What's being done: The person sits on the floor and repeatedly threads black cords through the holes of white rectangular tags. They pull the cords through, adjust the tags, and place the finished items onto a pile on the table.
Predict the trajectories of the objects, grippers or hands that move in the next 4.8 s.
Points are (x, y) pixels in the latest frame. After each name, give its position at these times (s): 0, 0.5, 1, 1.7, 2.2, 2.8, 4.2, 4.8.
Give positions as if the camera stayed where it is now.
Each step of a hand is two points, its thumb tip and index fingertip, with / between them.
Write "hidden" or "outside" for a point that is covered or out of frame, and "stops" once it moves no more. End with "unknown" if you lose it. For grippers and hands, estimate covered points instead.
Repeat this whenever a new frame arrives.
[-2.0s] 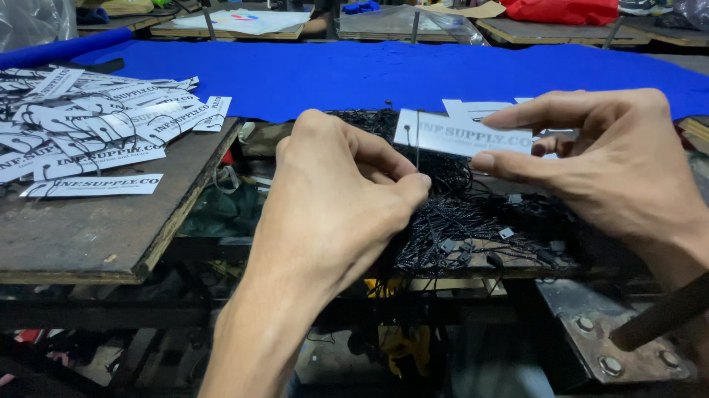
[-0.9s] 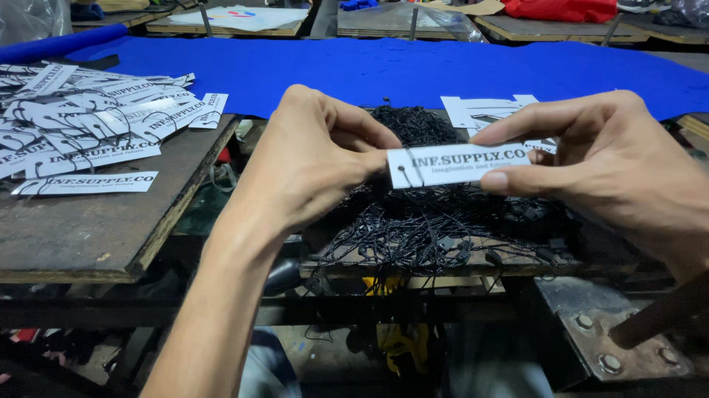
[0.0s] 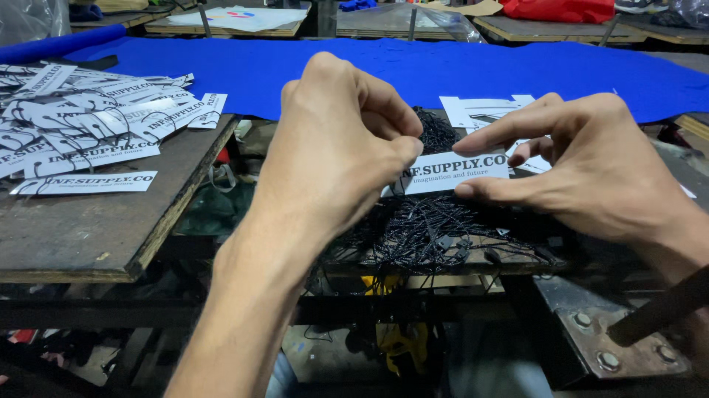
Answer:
white printed tag: (446, 172) (454, 144) (461, 116) (467, 123) (458, 149) (295, 138) hidden (144, 133)
black cord: (403, 177) (410, 147) (417, 115) (431, 123) (423, 157) (266, 151) hidden (112, 150)
left hand: (403, 143)/(425, 143) (420, 154)/(426, 158) (432, 153)/(424, 152) (424, 96)/(385, 90) (423, 138)/(387, 83) (264, 144)/(261, 121) (152, 121)/(158, 110) (319, 177)/(330, 172)
right hand: (460, 196)/(458, 150) (461, 169)/(469, 122) (463, 142)/(482, 106) (482, 155)/(483, 117) (476, 178)/(474, 133) (463, 143)/(464, 117) (508, 137)/(511, 130) (456, 172)/(444, 162)

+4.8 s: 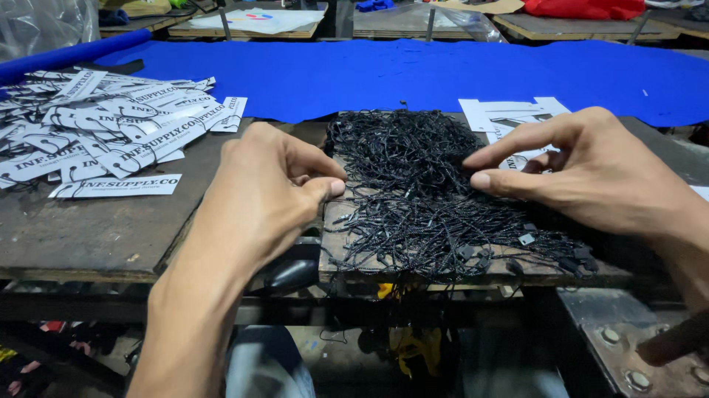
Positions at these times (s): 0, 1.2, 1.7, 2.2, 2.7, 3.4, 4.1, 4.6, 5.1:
black cord: hidden (463, 155) (524, 136) (535, 148) (523, 141) (534, 141) (489, 149) (481, 147) (511, 151)
left hand: (340, 186)/(350, 180) (465, 139)/(480, 141) (455, 198)/(440, 125) (457, 174)/(475, 137) (475, 157)/(488, 154) (512, 195)/(495, 233) (414, 182)/(424, 211) (414, 173)/(415, 178) (468, 131)/(471, 138)
right hand: (478, 182)/(465, 171) (464, 153)/(460, 152) (551, 122)/(555, 123) (555, 136)/(559, 138) (535, 132)/(542, 147) (557, 112)/(557, 120) (553, 122)/(549, 133) (539, 131)/(546, 144) (525, 144)/(532, 155)

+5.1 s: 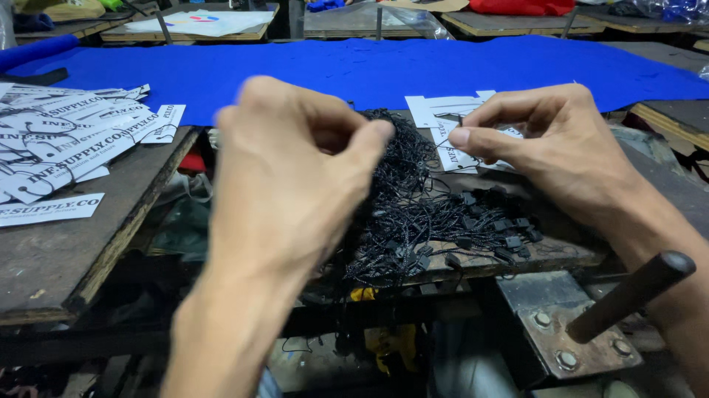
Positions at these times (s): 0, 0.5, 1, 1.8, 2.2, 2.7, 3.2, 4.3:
white printed tag: hidden hidden hidden (488, 140) (491, 142) (475, 145) (463, 126) (443, 144)
black cord: (432, 147) (445, 131) (442, 141) (403, 133) (403, 135) (402, 135) (406, 137) (409, 144)
left hand: (381, 130)/(387, 137) (444, 157)/(455, 118) (445, 155)/(451, 142) (403, 128)/(411, 137) (402, 132)/(414, 147) (402, 135)/(414, 147) (406, 138)/(415, 150) (410, 144)/(430, 152)
right hand: (449, 139)/(458, 149) (440, 145)/(445, 150) (439, 149)/(446, 153) (444, 152)/(460, 142) (461, 151)/(474, 141) (457, 148)/(468, 152) (445, 135)/(458, 125) (434, 167)/(441, 144)

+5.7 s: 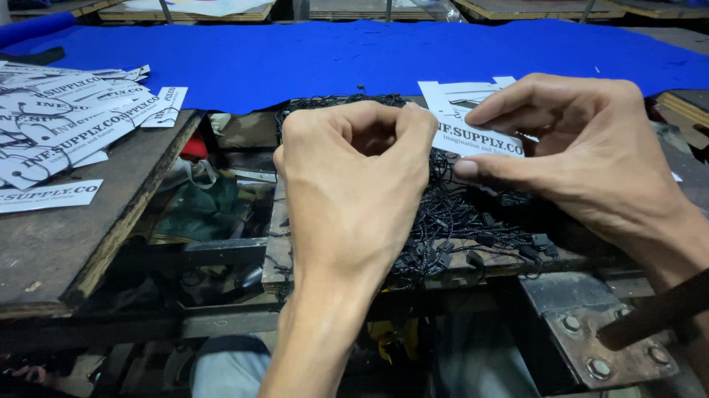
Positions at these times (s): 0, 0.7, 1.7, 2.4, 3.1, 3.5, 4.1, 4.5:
white printed tag: (468, 137) (475, 136) (457, 149) (454, 147) (457, 143) stops
black cord: hidden (403, 92) (415, 107) (376, 149) (402, 145) (402, 151) (400, 176) (411, 190)
left hand: (411, 112)/(420, 176) (398, 98)/(400, 177) (405, 78)/(416, 80) (372, 89)/(385, 96) (422, 159)/(397, 164) (409, 164)/(407, 188) (408, 210)/(417, 236) (408, 253)/(426, 266)
right hand: (455, 173)/(467, 125) (462, 166)/(471, 118) (447, 179)/(454, 133) (448, 177)/(454, 137) (449, 172)/(454, 126) stops

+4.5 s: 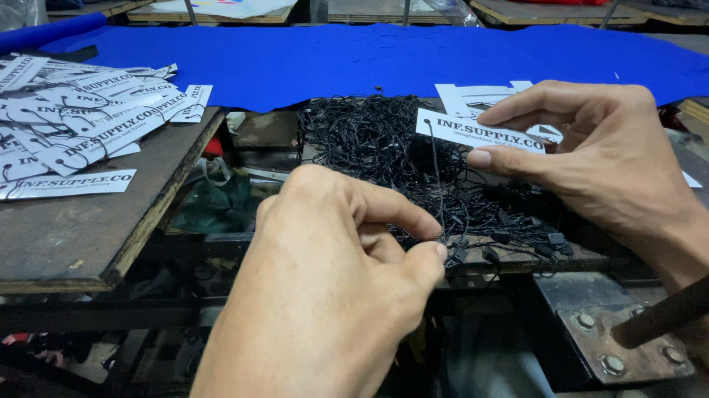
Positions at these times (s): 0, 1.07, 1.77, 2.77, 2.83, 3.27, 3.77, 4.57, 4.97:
white printed tag: (480, 134) (482, 134) (482, 133) (486, 154) (487, 154) (481, 144) (484, 131) (473, 166) (487, 158)
black cord: (438, 180) (442, 135) (438, 131) (433, 140) (433, 141) (430, 145) (437, 132) (421, 174) (431, 159)
left hand: (433, 239)/(450, 253) (453, 155)/(449, 178) (415, 156)/(419, 171) (424, 163)/(424, 194) (425, 166)/(423, 196) (438, 177)/(437, 211) (434, 185)/(437, 200) (392, 127)/(396, 148) (421, 143)/(436, 165)
right hand: (469, 162)/(479, 126) (473, 160)/(482, 125) (480, 163)/(484, 124) (465, 182)/(476, 139) (466, 181)/(477, 138) (467, 176)/(484, 126) (477, 158)/(494, 111) (472, 192)/(478, 146) (468, 188)/(479, 137)

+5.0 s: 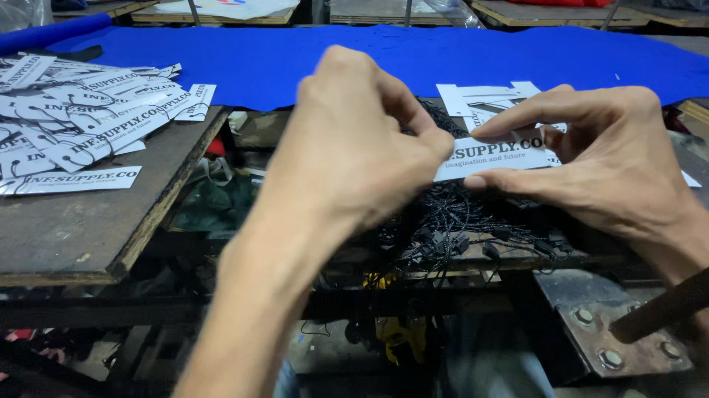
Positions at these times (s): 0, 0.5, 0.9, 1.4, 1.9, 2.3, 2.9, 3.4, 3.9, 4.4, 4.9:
white printed tag: (487, 156) (495, 133) (496, 114) (482, 135) (467, 147) (340, 120) (123, 117) (130, 113) hidden hidden hidden
black cord: (432, 155) (446, 133) (457, 111) (455, 150) (432, 157) (308, 126) hidden hidden hidden hidden hidden
pile of white corded tags: (85, 112) (85, 112) (85, 112) (85, 112) (85, 112) (85, 112) (85, 112) (85, 112) (32, 106) (25, 97) (4, 102)
left hand: (422, 140)/(437, 161) (454, 167)/(458, 202) (450, 168)/(457, 203) (490, 122)/(453, 138) (438, 137)/(444, 127) (320, 113)/(315, 100) (58, 90)/(89, 142) (104, 136)/(91, 122) (134, 141)/(118, 113) (94, 135)/(68, 96) (104, 116)/(89, 73)
right hand: (468, 185)/(479, 135) (472, 155)/(497, 117) (483, 138)/(510, 103) (482, 171)/(490, 115) (473, 177)/(482, 120) (476, 162)/(480, 107) (472, 158)/(482, 122) (477, 157)/(481, 121) (477, 153)/(478, 124) (477, 157)/(480, 126) (472, 153)/(476, 127)

